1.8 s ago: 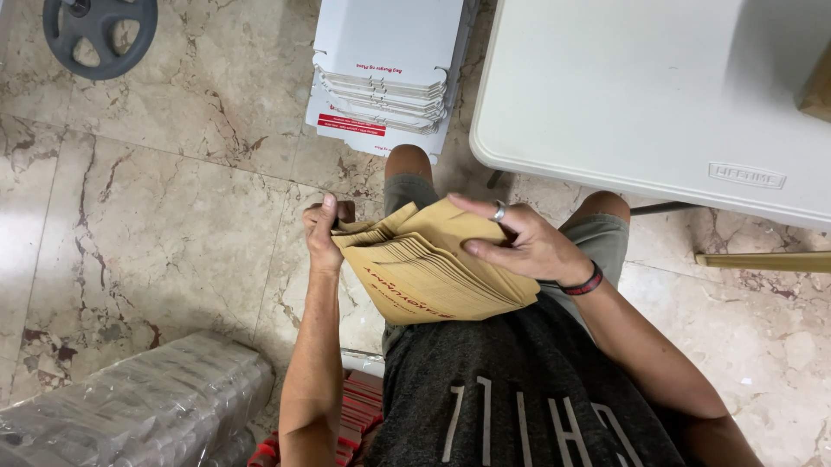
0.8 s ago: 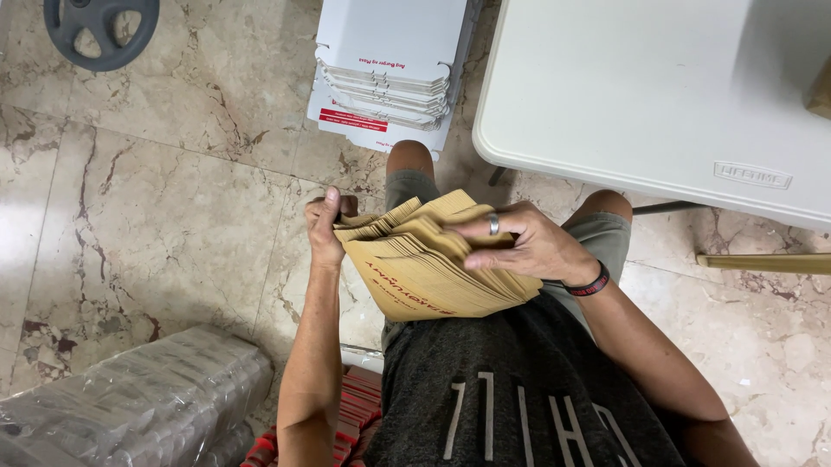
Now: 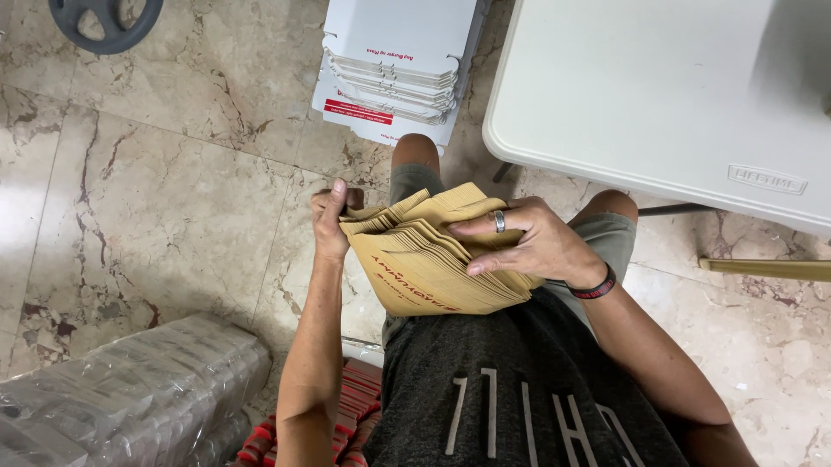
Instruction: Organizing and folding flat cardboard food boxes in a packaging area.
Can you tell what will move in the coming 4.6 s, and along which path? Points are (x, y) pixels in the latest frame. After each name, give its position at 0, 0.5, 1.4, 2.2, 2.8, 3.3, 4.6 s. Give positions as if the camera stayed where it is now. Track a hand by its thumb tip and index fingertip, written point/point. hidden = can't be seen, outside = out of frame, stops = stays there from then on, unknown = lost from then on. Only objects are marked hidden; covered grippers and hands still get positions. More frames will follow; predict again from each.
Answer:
right hand: (471, 275)/(454, 231) (475, 247)/(453, 203) (470, 281)/(453, 236) (455, 292)/(446, 233) (466, 279)/(453, 235) (472, 239)/(449, 224) (460, 286)/(446, 221)

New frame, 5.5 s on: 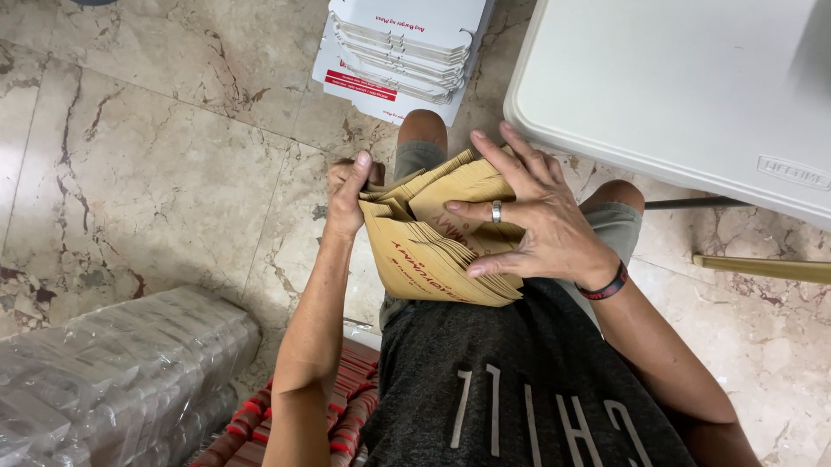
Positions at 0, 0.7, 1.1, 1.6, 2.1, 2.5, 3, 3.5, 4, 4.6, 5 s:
right hand: (468, 276)/(452, 208) (471, 250)/(457, 203) (481, 245)/(444, 206) (462, 276)/(445, 206) (478, 210)/(446, 199) (458, 285)/(442, 204) (461, 273)/(444, 206) (463, 229)/(447, 196) (457, 289)/(438, 207) (456, 274)/(440, 207) (456, 266)/(442, 205)

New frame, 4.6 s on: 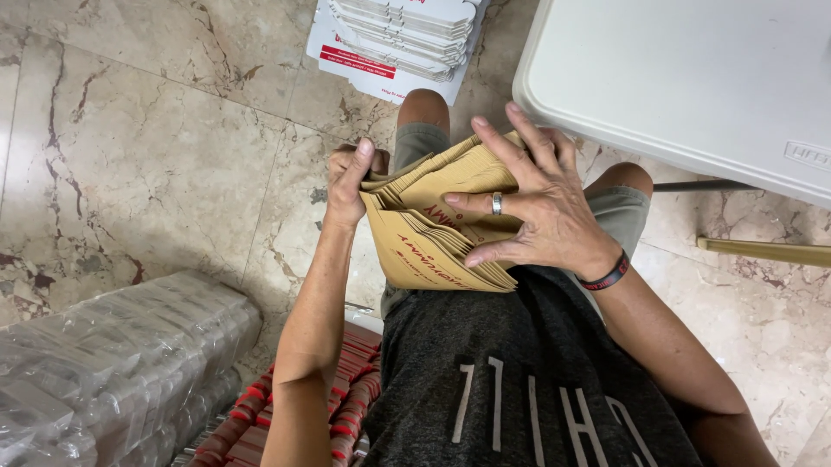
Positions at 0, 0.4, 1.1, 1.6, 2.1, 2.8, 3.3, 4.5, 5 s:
stack of flat brown Takoyummy boxes: (439, 221) (439, 220) (440, 217) (439, 218) (441, 227) (440, 229) (465, 244) (663, 61) (663, 39)
left hand: (369, 145)/(356, 188) (369, 143)/(354, 187) (372, 141)/(355, 184) (372, 143)/(354, 186) (371, 146)/(358, 187) (368, 124)/(389, 153) (404, 217)/(413, 198) outside outside
right hand: (462, 269)/(446, 198) (463, 260)/(448, 196) (476, 211)/(448, 195) (464, 269)/(446, 195) (467, 239)/(452, 199) (475, 259)/(522, 235) (535, 298)/(554, 265) (748, 178)/(695, 161) outside

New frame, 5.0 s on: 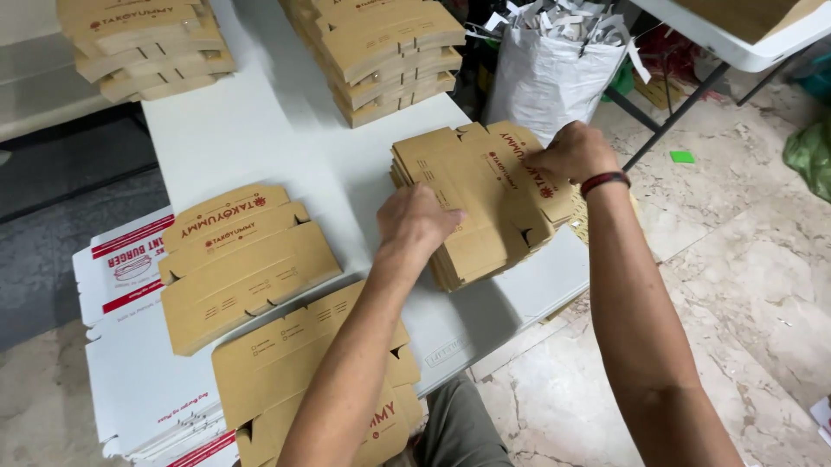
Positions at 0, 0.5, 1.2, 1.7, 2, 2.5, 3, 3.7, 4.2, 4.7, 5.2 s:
stack of flat brown Takoyummy boxes: (483, 195) (485, 195) (492, 185) (406, 218) outside outside outside outside outside outside outside
left hand: (461, 214)/(430, 212) (460, 218)/(437, 209) (465, 222)/(437, 210) (301, 280)/(324, 247) outside outside outside outside outside unknown
right hand: (520, 165)/(553, 159) (532, 159)/(561, 157) (521, 133)/(539, 125) (479, 191)/(473, 185) outside/(268, 463) outside outside outside outside outside outside

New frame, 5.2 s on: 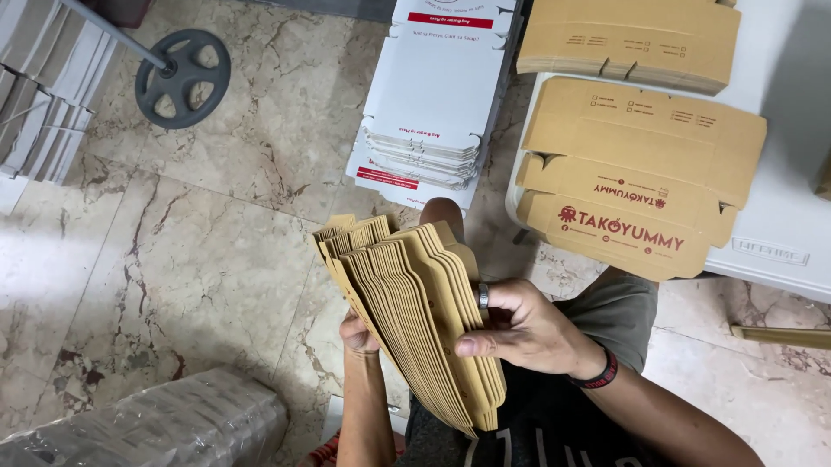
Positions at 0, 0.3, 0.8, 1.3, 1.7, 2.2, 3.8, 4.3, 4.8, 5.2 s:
stack of flat brown Takoyummy boxes: (409, 318) (413, 319) (405, 314) (421, 333) (430, 332) (401, 292) (429, 315) (429, 317) (423, 300) (423, 308)
right hand: (453, 346)/(433, 319) (455, 327)/(489, 343) (459, 312)/(450, 276) (462, 352)/(446, 300) (478, 348)/(453, 293) (469, 313)/(446, 297) (470, 343)/(485, 334) (472, 328)/(466, 321) (487, 306)/(470, 274) (486, 336)/(480, 292)

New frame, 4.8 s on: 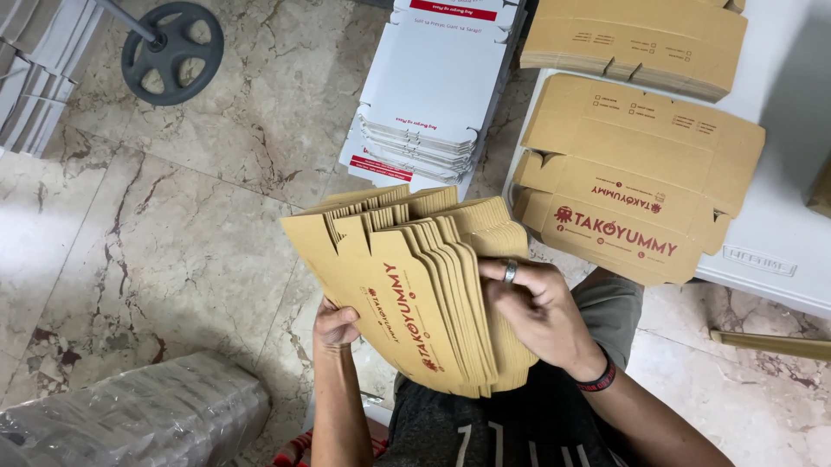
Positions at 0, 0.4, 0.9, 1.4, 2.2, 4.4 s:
stack of flat brown Takoyummy boxes: (413, 288) (413, 295) (421, 303) (421, 301) (426, 289) (478, 184)
left hand: (360, 317)/(353, 275) (360, 323)/(352, 278) (376, 316)/(370, 271) (379, 312)/(372, 269) (373, 323)/(364, 277) (423, 176)/(437, 111)
right hand: (479, 295)/(464, 262) (476, 325)/(472, 281) (478, 338)/(479, 289) (474, 312)/(488, 240) (483, 334)/(484, 265) (704, 365)/(608, 328)

